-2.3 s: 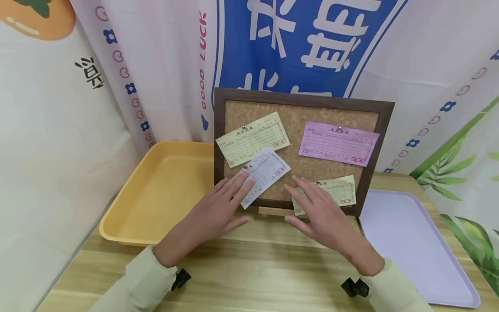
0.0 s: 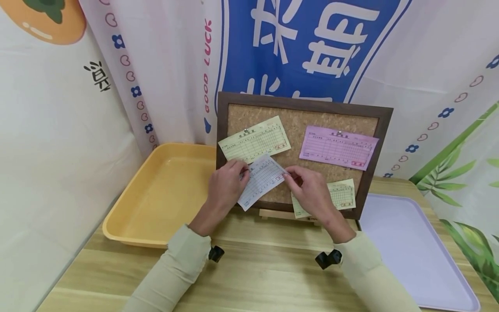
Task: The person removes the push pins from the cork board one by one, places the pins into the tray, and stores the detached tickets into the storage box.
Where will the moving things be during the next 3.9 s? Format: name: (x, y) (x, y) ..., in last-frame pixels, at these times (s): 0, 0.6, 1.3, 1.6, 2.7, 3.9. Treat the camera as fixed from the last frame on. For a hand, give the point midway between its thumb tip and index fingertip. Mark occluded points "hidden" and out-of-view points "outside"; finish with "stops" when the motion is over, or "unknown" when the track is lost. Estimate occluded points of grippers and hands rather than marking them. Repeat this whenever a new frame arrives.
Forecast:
left hand: (240, 170) (240, 171) (240, 172) (240, 172) (231, 185) (227, 182)
right hand: (277, 175) (276, 175) (276, 178) (279, 177) (268, 178) (244, 172)

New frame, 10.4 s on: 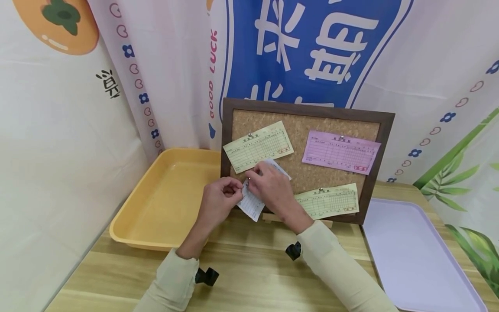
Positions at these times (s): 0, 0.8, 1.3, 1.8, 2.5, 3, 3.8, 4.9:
white paper ticket: (259, 189) (258, 190) (254, 192) (244, 199) (214, 200) (196, 201) (186, 211) (195, 219)
silver push pin: (248, 178) (250, 178) (253, 179) (276, 192) (348, 207) (383, 221) (393, 235) hidden
left hand: (234, 190) (233, 190) (230, 191) (215, 198) (183, 200) (165, 201) (162, 208) (245, 212)
right hand: (242, 178) (244, 178) (248, 180) (271, 191) (341, 206) (376, 220) (383, 234) (359, 215)

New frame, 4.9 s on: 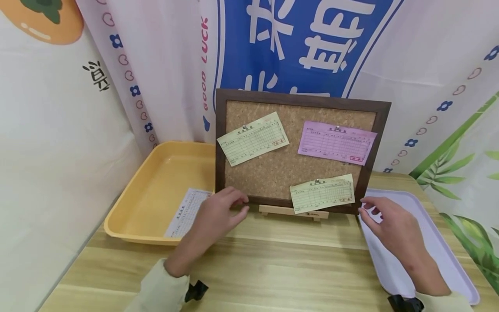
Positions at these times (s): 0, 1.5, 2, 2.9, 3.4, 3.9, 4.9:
left hand: (240, 206) (286, 190) (289, 191) (290, 194) (292, 197) stops
right hand: (354, 206) (320, 189) (316, 184) (310, 181) stops

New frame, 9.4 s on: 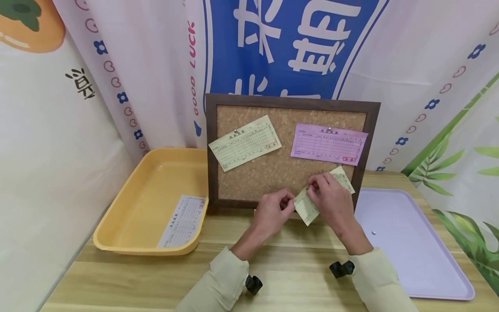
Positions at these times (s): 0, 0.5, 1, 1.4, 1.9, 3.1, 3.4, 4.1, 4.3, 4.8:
pale yellow paper ticket: (323, 195) (323, 195) (323, 195) (323, 196) (323, 196) (314, 199) (310, 201) (249, 201) (223, 200) (189, 202)
silver push pin: hidden hidden hidden hidden hidden (307, 188) (308, 190) (356, 216) (372, 223) (385, 230)
left hand: (286, 201) (286, 201) (287, 201) (285, 202) (285, 201) (280, 200) (274, 197) (209, 195) (182, 195) (147, 198)
right hand: (305, 184) (305, 186) (303, 185) (304, 185) (304, 187) (301, 186) (303, 192) (349, 216) (364, 223) (377, 229)

